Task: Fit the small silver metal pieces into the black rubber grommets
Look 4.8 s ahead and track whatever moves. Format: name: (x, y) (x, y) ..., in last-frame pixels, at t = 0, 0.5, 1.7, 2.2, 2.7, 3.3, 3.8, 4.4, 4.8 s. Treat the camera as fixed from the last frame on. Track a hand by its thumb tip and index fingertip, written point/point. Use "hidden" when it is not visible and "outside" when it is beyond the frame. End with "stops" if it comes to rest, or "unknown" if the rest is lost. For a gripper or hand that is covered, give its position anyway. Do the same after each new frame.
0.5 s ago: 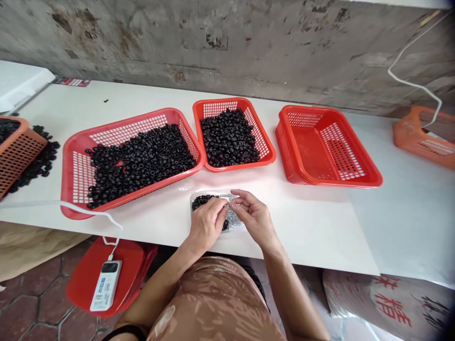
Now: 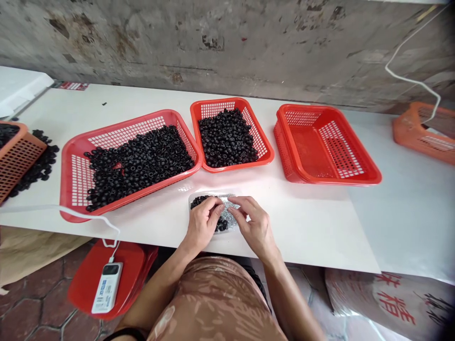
black rubber grommet: hidden (220, 209) (194, 237) (197, 230) (210, 210) (214, 216) (213, 218) (215, 216) (216, 215)
left hand: (223, 206)/(225, 210) (221, 211)/(223, 200) (190, 237)/(188, 231) (196, 228)/(196, 225) (210, 207)/(211, 203) (216, 212)/(218, 214) (215, 217)/(217, 212) (216, 216)/(215, 205) (218, 214)/(215, 206)
right hand: (232, 207)/(227, 201) (233, 208)/(226, 208) (234, 223)/(230, 222) (218, 216)/(213, 215) (220, 208)/(214, 207) (222, 217)/(212, 208) (225, 212)/(216, 209) (222, 214)/(212, 211) (224, 214)/(210, 208)

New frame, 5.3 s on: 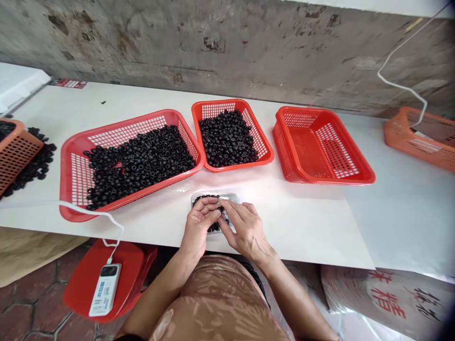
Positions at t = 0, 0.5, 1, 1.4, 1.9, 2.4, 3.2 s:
black rubber grommet: (220, 210) (226, 212) (226, 214) (227, 217) (228, 217) (228, 218) hidden
black rubber grommet: (222, 209) (227, 216) (227, 214) (229, 216) (229, 216) (228, 218) hidden
left hand: (223, 211)/(217, 202) (228, 210)/(229, 214) (228, 213)/(232, 215) (230, 215)/(231, 219) stops
right hand: (223, 216)/(217, 200) (221, 215)/(219, 201) (224, 215)/(220, 202) (223, 219)/(218, 206) (224, 219)/(221, 209) (223, 225)/(217, 210) (221, 221)/(217, 204)

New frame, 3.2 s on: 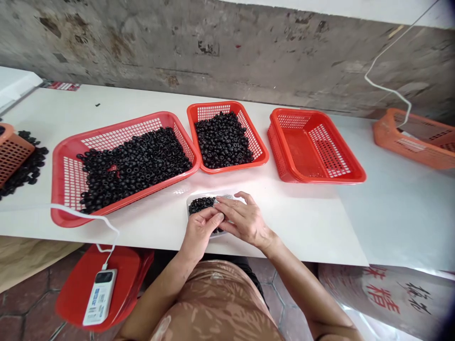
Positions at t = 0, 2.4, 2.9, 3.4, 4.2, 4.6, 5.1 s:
right hand: (218, 222)/(213, 206) (250, 172)/(242, 169) (254, 170)/(245, 167) (256, 169)/(246, 166) (240, 184)/(237, 188) (243, 176)/(238, 180) (243, 175)/(238, 179)

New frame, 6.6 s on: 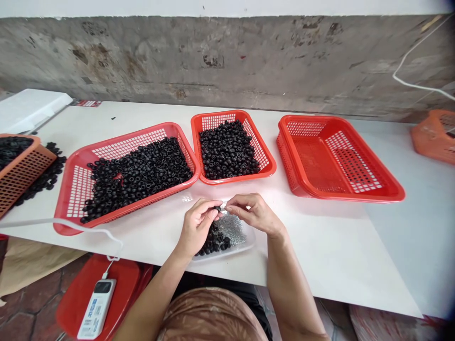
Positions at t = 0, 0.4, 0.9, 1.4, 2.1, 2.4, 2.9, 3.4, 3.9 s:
black rubber grommet: (217, 208) (219, 208) (221, 209) (223, 213) (211, 205) (210, 200) (218, 188) (217, 181) (224, 190)
black rubber grommet: hidden hidden hidden hidden hidden hidden (229, 189) (220, 180) (229, 186)
left hand: (218, 210)/(223, 204) (219, 208)/(219, 205) (222, 210)/(220, 206) (225, 214)/(226, 209) (212, 202)/(211, 201) (210, 198)/(212, 196) (221, 189)/(222, 190) (221, 182)/(222, 188) (226, 187)/(230, 190)
right hand: (226, 208)/(226, 213) (224, 212)/(224, 215) (223, 212)/(223, 216) (223, 217)/(229, 215) (218, 224)/(212, 226) (215, 226)/(212, 227) (230, 191)/(226, 188) (223, 180)/(216, 180) (232, 185)/(228, 185)

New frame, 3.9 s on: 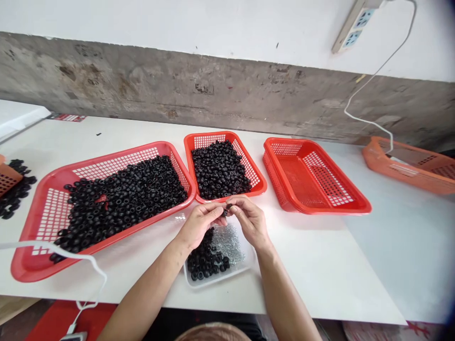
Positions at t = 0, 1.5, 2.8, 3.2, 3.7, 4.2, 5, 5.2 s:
black rubber grommet: (225, 212) (228, 212) (209, 245) (210, 249) (211, 246) (210, 246) (216, 253) (218, 256)
black rubber grommet: (229, 207) (230, 210) (208, 231) (209, 234) (211, 234) (211, 244) (218, 253) (219, 254)
left hand: (227, 209)/(229, 211) (229, 212)/(227, 206) (210, 247)/(207, 236) (210, 248)/(206, 237) (213, 249)/(209, 238) (212, 249)/(211, 238) (217, 251)/(220, 248) (219, 257)/(224, 257)
right hand: (232, 206)/(227, 206) (226, 215)/(225, 205) (215, 244)/(203, 240) (216, 249)/(205, 243) (218, 245)/(212, 243) (217, 246)/(211, 244) (216, 259)/(207, 244) (223, 257)/(212, 252)

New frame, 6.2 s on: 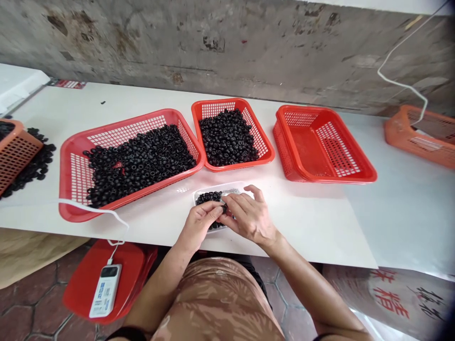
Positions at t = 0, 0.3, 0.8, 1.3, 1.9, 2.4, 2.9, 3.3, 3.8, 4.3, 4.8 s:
black rubber grommet: (225, 208) (226, 209) (225, 208) (228, 212) (230, 215) (243, 189) hidden hidden hidden hidden hidden
black rubber grommet: (226, 208) (227, 209) (227, 208) (229, 212) (231, 215) (245, 189) hidden hidden hidden hidden hidden
left hand: (225, 208)/(230, 207) (227, 208)/(230, 207) (224, 204)/(233, 210) (233, 215)/(227, 215) (234, 218)/(234, 226) (211, 202)/(212, 198) (198, 202)/(202, 195) (203, 205)/(207, 197) (224, 206)/(226, 200) (216, 205)/(222, 204) (216, 205)/(222, 204)
right hand: (218, 213)/(218, 202) (219, 216)/(217, 204) (222, 212)/(219, 203) (222, 216)/(220, 204) (226, 225)/(223, 210) (234, 189)/(233, 183) (227, 195)/(222, 196) (219, 212)/(216, 210) (229, 200)/(229, 205) (235, 208)/(231, 210) (226, 205)/(222, 206)

